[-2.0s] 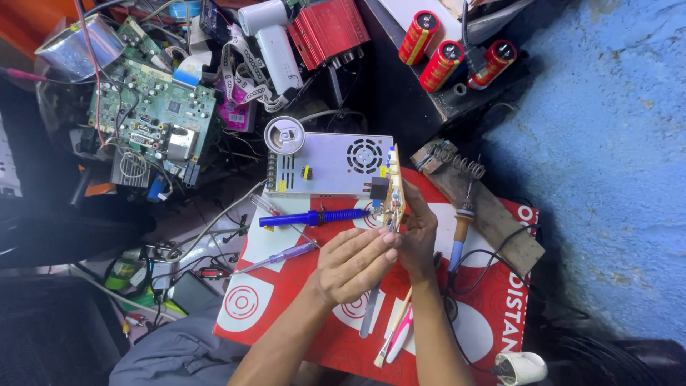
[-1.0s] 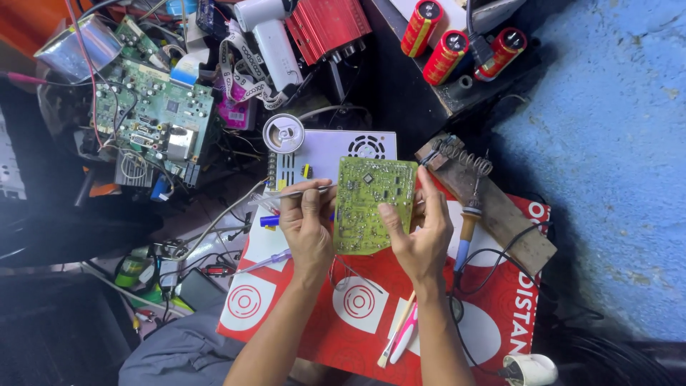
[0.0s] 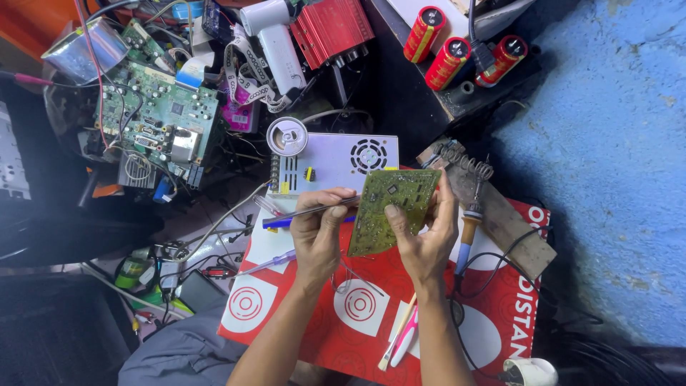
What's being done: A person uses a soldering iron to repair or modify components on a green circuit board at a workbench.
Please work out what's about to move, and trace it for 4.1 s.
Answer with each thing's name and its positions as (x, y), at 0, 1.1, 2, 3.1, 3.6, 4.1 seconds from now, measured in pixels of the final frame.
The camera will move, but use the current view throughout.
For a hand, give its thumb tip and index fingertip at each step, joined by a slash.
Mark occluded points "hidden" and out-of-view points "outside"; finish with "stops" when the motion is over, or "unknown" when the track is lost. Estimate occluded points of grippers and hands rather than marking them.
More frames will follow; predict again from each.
green circuit board: (391, 209) (406, 206) (410, 201) (412, 225) (409, 210) (393, 222)
metal tweezers: (311, 210) (322, 222) (320, 230) (327, 298) (316, 260) (314, 215)
left hand: (338, 205)/(336, 203) (354, 214)/(353, 216) (358, 225)/(354, 221) (365, 270)/(377, 279) (363, 243)/(359, 239) (342, 208)/(343, 210)
right hand: (392, 208)/(445, 169) (389, 213)/(454, 174) (393, 211)/(451, 184) (417, 227)/(451, 198) (392, 225)/(442, 184) (391, 207)/(423, 180)

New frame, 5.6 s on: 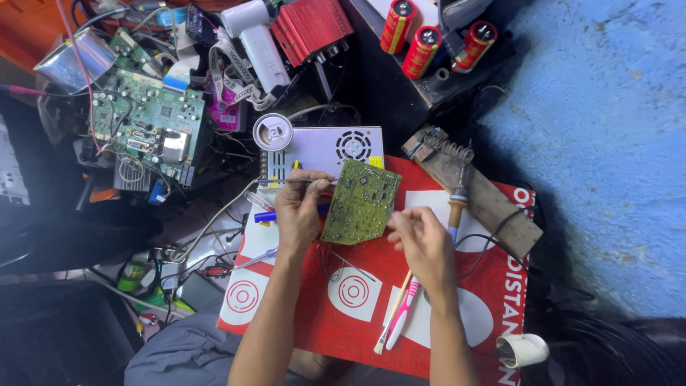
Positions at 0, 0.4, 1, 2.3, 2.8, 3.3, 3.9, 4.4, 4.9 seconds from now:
soldering iron with blue handle: (457, 209) (453, 212) (455, 208) (478, 222) (531, 245) (536, 217) (558, 214) (517, 168) (445, 189)
pink and white toothbrush: (404, 309) (404, 309) (397, 291) (412, 252) stops
small wooden brush: (393, 312) (393, 312) (371, 278) (368, 268) stops
right hand: (395, 217)/(401, 217) (464, 241)/(430, 217) (466, 232)/(450, 216) (492, 238)/(479, 235) (559, 268)/(541, 274) (585, 240)/(544, 242) (577, 235)/(560, 238) (566, 190)/(540, 176) (474, 200)/(459, 183)

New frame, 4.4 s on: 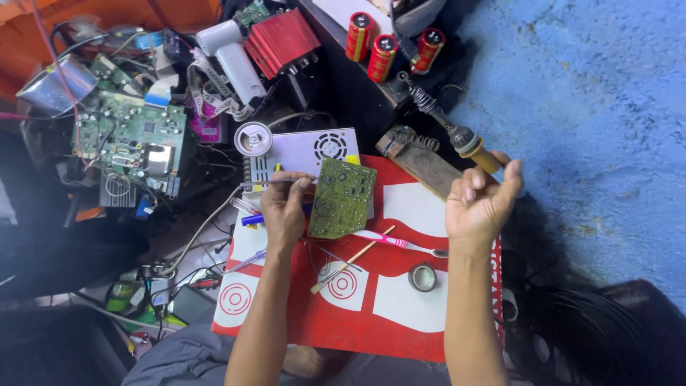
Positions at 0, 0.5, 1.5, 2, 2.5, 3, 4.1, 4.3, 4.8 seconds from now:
green circuit board: (342, 198) (344, 197) (343, 193) (342, 193) (340, 196) (342, 196) (342, 216) stops
soldering iron with blue handle: (475, 150) (414, 177) (390, 190) (389, 188) (352, 137) (330, 113) (396, 175) (394, 160) (385, 166)
silver power supply box: (301, 160) (301, 160) (301, 160) (301, 160) (301, 160) (302, 159) (310, 175) stops
left hand: (306, 178)/(309, 177) (309, 177)/(311, 178) (307, 179)/(309, 179) (309, 179)/(310, 179) (307, 178)/(309, 178) (307, 178)/(309, 179) (318, 186)/(318, 187) stops
right hand: (519, 166)/(497, 156) (442, 184)/(428, 171) (395, 204)/(393, 190) (390, 208)/(388, 191) (347, 165)/(341, 152) (320, 142)/(321, 132) (417, 188)/(406, 173) (389, 193)/(386, 171) (360, 194)/(371, 184)

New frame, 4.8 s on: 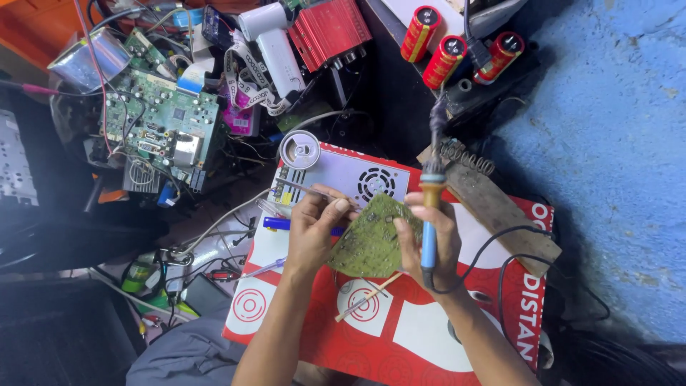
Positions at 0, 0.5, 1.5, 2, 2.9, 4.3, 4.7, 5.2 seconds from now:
green circuit board: (374, 237) (372, 228) (373, 211) (365, 217) stops
metal tweezers: (316, 193) (308, 192) (292, 193) stops
soldering iron with blue handle: (432, 193) (423, 180) (427, 176) (397, 204) (437, 196) (449, 225) (450, 222) (447, 228)
left hand: (348, 200)/(349, 200) (338, 193)/(339, 193) (321, 187)/(322, 187) stops
right hand: (398, 220)/(413, 211) (397, 214)/(408, 195) (440, 201)/(435, 173) (383, 237)/(383, 221) (453, 219)/(454, 199) (469, 222)/(455, 214) (470, 219)/(457, 214) (450, 222)/(454, 220)

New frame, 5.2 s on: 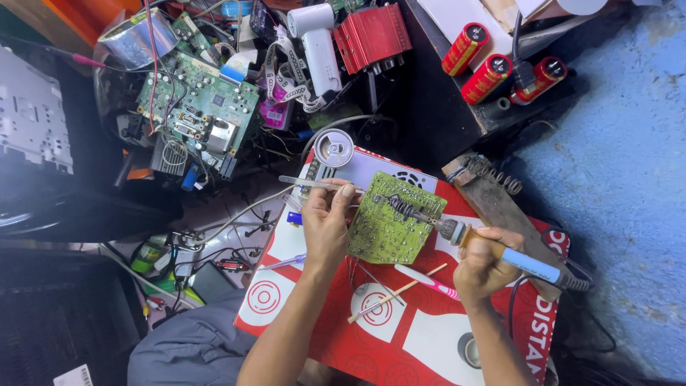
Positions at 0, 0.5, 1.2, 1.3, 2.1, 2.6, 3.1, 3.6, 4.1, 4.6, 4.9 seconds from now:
soldering iron with blue handle: (473, 239) (455, 263) (438, 274) (439, 273) (443, 273) (433, 274) (428, 275) stops
right hand: (476, 233)/(479, 232) (450, 272)/(464, 262) (430, 282)/(441, 276) (430, 282)/(440, 276) (436, 284)/(448, 276) (424, 284)/(436, 279) (416, 284)/(424, 278) stops

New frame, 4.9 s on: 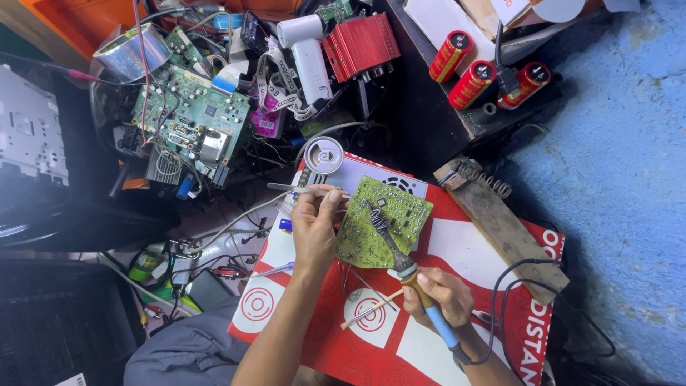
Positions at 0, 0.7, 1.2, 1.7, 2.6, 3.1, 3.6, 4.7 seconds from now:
soldering iron with blue handle: (415, 284) (413, 283) (416, 283) (425, 275) (424, 276) (423, 277) (418, 280) (424, 275)
right hand: (405, 290)/(420, 285) (405, 290)/(417, 285) (407, 290)/(419, 284) (425, 282)/(432, 277) (421, 280)/(433, 277) (419, 282)/(432, 278) (412, 285)/(421, 282) (424, 280)/(432, 277)

